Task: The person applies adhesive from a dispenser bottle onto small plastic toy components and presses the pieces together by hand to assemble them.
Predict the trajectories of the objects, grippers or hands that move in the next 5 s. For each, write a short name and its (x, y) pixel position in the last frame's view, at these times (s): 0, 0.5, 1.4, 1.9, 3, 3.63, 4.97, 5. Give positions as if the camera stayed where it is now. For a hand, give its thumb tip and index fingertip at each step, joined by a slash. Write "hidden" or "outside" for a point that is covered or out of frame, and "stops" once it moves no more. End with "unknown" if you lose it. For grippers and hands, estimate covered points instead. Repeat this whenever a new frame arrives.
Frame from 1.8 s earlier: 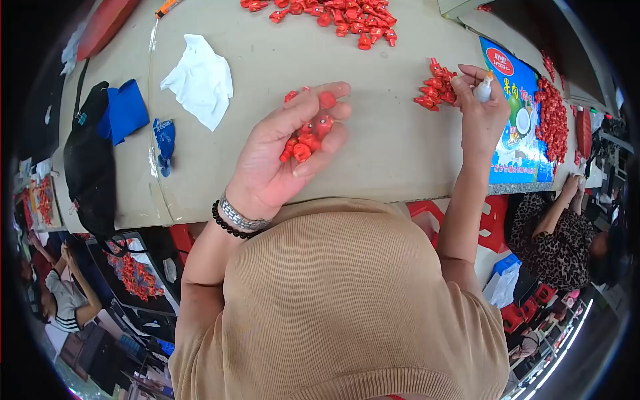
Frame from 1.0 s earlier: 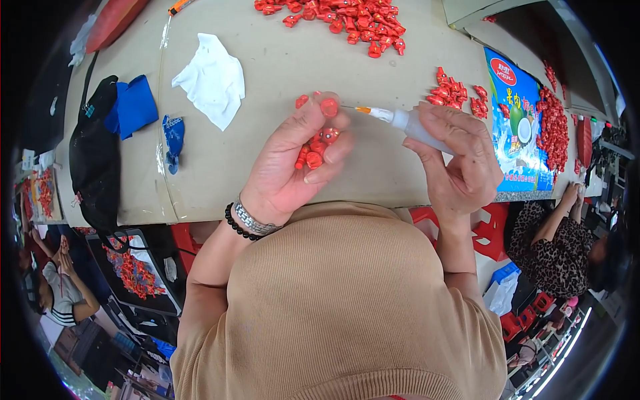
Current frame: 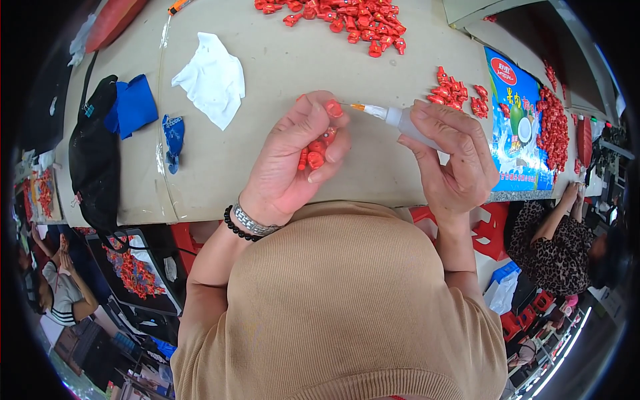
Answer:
glue bottle with orange needle tip: (412, 123) (413, 123) (410, 130) (410, 129) (402, 97) (346, 98) (387, 114) (388, 114)
handful of red plastic toy parts: (315, 153) (312, 153) (308, 152) (308, 152) (252, 132) (252, 145) (305, 162) (305, 162)
red plastic toy part: (334, 109) (330, 106) (325, 106) (325, 106) (250, 78) (249, 94) (325, 113) (326, 114)
left hand: (316, 103)/(333, 107) (316, 105)/(329, 102) (319, 109)/(319, 95) (321, 109)/(320, 95) (240, 88)/(245, 66) (229, 99)/(250, 88) (303, 108)/(327, 113) (303, 108)/(327, 113)
right hand: (402, 134)/(420, 113) (404, 134)/(420, 114) (398, 142)/(419, 120) (404, 140)/(420, 118) (395, 108)/(393, 82) (337, 105)/(325, 94) (339, 142)/(359, 112) (340, 141)/(360, 112)

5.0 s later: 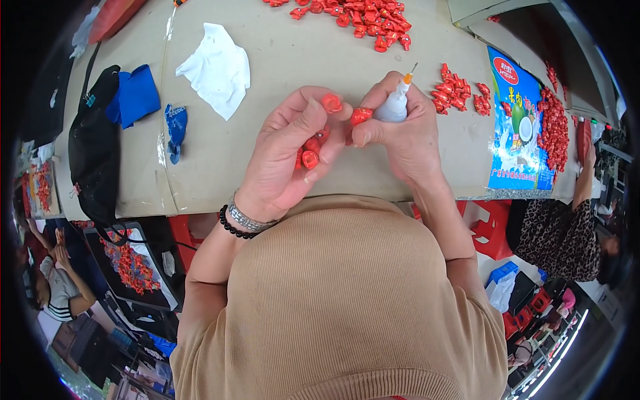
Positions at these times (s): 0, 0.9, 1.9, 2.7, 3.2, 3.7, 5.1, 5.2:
glue bottle with orange needle tip: (393, 107) (409, 109) (407, 117) (417, 135) (410, 145) hidden (435, 100) (431, 101)
red plastic toy part: (332, 104) (333, 105) (348, 123) (354, 115) (355, 121) (359, 124) hidden hidden
left hand: (310, 98)/(333, 103) (310, 100)/(336, 104) (340, 121)/(345, 119) (345, 112)/(350, 107) (346, 124)/(347, 112) (350, 125)/(351, 116) (302, 83)/(333, 93) (304, 85)/(334, 96)
right hand: (345, 133)/(365, 105) (366, 106)/(371, 100) (360, 115)/(368, 114) (366, 122)/(381, 109) (360, 132)/(377, 120) unknown

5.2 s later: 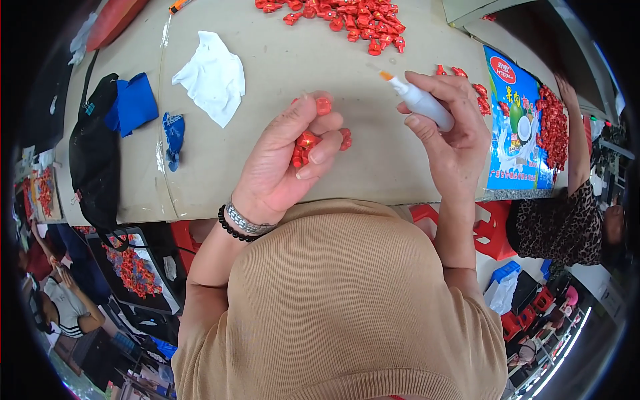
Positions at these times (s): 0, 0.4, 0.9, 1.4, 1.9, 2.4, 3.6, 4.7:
glue bottle with orange needle tip: (425, 104) (411, 120) (403, 120) (405, 119) (404, 121) (405, 120) (404, 123) (406, 125)
left hand: (297, 92)/(327, 102) (301, 96)/(327, 102) (311, 100)/(334, 102) (309, 102)/(331, 101) (306, 102)/(324, 99) (306, 104)/(326, 96) (303, 99)/(322, 97) (297, 99)/(319, 96)
right hand: (410, 115)/(418, 87) (402, 129)/(420, 108) (396, 131)/(411, 112) (401, 129)/(412, 111) (400, 130)/(411, 112) (400, 131)/(415, 113) (393, 135)/(414, 114) (391, 138)/(412, 117)

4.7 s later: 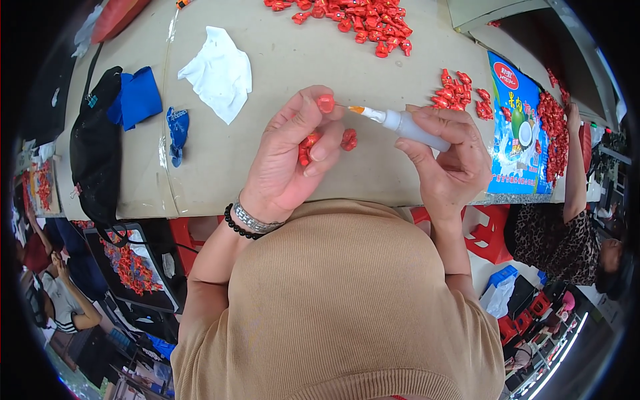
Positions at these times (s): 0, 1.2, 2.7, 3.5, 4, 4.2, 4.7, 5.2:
glue bottle with orange needle tip: (412, 127) (406, 127) hidden (417, 119) (401, 95) (368, 94) (352, 99) (389, 100)
handful of red plastic toy parts: (308, 148) (313, 151) (308, 152) (305, 152) (245, 131) (233, 132) (236, 132) (287, 145)
red plastic toy part: (325, 103) (329, 106) (330, 106) (322, 104) (244, 78) (228, 81) (233, 79) (303, 95)
left hand: (306, 98)/(328, 95) (314, 103)/(328, 99) (318, 106)/(330, 96) (307, 105)/(320, 95) (233, 85)/(242, 75) (217, 90)/(229, 77) (220, 88)/(232, 75) (284, 96)/(303, 91)

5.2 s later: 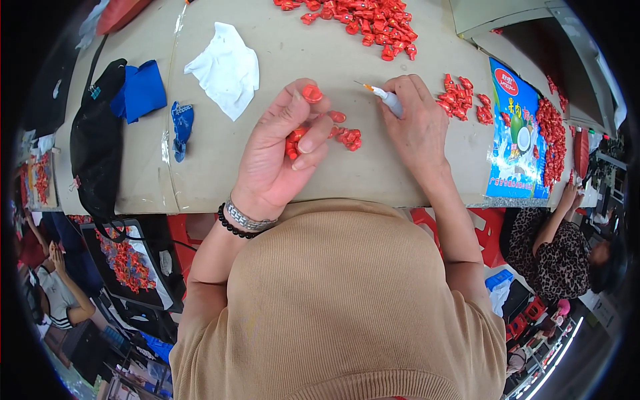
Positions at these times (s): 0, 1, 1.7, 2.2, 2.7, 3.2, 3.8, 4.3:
glue bottle with orange needle tip: (393, 103) (415, 102) (405, 115) (403, 123) (413, 122) (416, 139) (409, 157) (410, 147)
handful of red plastic toy parts: (295, 143) (311, 141) (309, 133) (312, 135) (317, 130) (313, 130) (316, 147) (315, 136)
red plastic toy part: (312, 94) (349, 114) (351, 124) (355, 126) (362, 120) (358, 117) (357, 127) (352, 117)
red plastic toy head piece: hidden (374, 110) (363, 120) (365, 122) (373, 119) (376, 121) (368, 130) (367, 120)
left hand: (294, 94)/(312, 90) (336, 112)/(346, 110) (345, 121)/(345, 121) (351, 126)/(349, 126) (357, 123)/(356, 120) (355, 119)/(354, 109) (355, 130)/(354, 121) (356, 124)/(352, 101)
right hand: (385, 101)/(390, 91) (376, 105)/(377, 101) (361, 117)/(367, 115) (362, 121)/(371, 120) (370, 117)/(381, 117) (368, 130)/(385, 114) (359, 140)/(376, 130) (365, 130)/(378, 119)

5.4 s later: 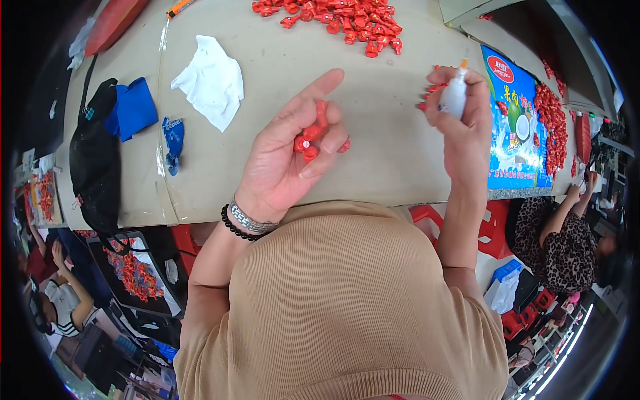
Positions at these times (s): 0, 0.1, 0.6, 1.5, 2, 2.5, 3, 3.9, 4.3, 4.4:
glue bottle with orange needle tip: (453, 98) (433, 100) (433, 102) (418, 133) stops
handful of red plastic toy parts: (308, 142) (307, 146) (302, 148) (313, 156) (314, 158) (312, 158) stops
left hand: (305, 99)/(338, 84) (302, 104)/(331, 86) (297, 101)/(324, 84) (313, 110)/(330, 112) (314, 113)/(332, 114) (313, 117)/(328, 104) (316, 117)/(330, 103) (310, 112)/(323, 99) stops
right hand: (440, 102)/(456, 72) (418, 111)/(433, 76) (418, 109)/(438, 84) (403, 138)/(430, 118) (390, 141)/(418, 119) (397, 141)/(425, 122) (393, 142)/(421, 122) (398, 142)/(427, 124) (395, 139)/(422, 122) (395, 140)/(422, 123)

